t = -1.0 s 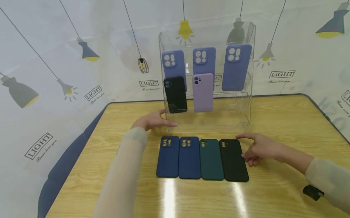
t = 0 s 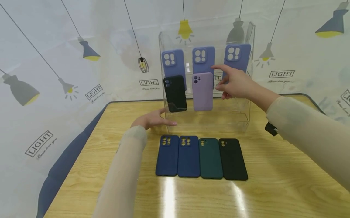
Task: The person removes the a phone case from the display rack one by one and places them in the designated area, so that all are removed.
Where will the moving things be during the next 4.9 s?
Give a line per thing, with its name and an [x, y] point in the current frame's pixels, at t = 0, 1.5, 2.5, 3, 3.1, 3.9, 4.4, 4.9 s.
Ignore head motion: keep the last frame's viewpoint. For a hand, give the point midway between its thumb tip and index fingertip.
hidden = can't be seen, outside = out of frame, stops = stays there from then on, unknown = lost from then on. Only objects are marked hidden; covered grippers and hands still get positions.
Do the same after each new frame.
lilac phone case: [202, 92] [203, 93] [221, 82] [244, 93] [248, 98] [256, 150] [258, 157] [256, 157]
right hand: [212, 79] [209, 86] [228, 74] [253, 83] [256, 87] [257, 135] [259, 142] [258, 143]

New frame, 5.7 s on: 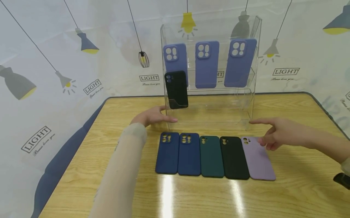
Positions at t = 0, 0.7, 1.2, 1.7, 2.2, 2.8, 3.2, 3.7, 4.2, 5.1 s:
black phone case: [177, 90] [177, 90] [177, 90] [177, 91] [176, 93] [177, 91] [179, 88] [191, 81] [228, 92] [276, 113]
right hand: [250, 130] [202, 93] [181, 82] [182, 83] [181, 85] [182, 83] [185, 81] [198, 74] [237, 84] [284, 103]

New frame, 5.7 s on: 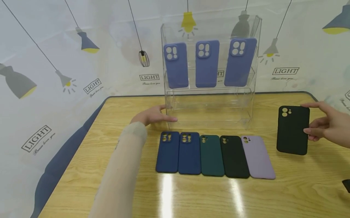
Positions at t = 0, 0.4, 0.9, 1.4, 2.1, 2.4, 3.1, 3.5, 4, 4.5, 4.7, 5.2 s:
black phone case: [293, 130] [296, 144] [288, 157] [283, 159] stops
right hand: [299, 114] [294, 127] [281, 141] [280, 143] [280, 142] [281, 141] [255, 117] [244, 111] [241, 110] [257, 60] [254, 53] [249, 54]

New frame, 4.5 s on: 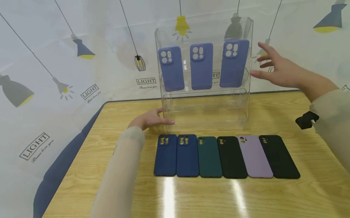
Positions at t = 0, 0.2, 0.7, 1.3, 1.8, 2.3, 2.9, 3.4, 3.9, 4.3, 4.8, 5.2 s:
periwinkle blue phone case: [234, 64] [234, 64] [234, 65] [231, 68] [241, 51] [274, 65] [310, 132] [312, 157] [308, 156] [307, 156] stops
right hand: [250, 61] [247, 54] [242, 55] [239, 57] [252, 43] [288, 54] [312, 112] [302, 137] [301, 137] stops

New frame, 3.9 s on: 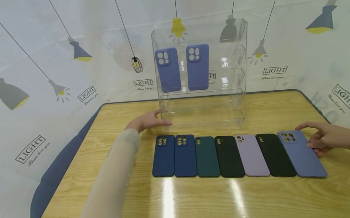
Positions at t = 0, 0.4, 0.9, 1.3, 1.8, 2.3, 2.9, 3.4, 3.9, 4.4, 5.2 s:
periwinkle blue phone case: [302, 154] [301, 153] [300, 153] [298, 153] [300, 164] stops
right hand: [296, 136] [294, 136] [294, 135] [293, 136] [268, 114] [236, 109] [231, 112] stops

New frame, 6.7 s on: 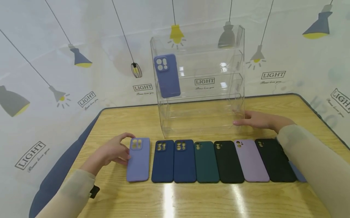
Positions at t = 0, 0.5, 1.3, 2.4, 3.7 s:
left hand: [136, 145] [140, 147] [142, 150] [156, 98] [164, 64]

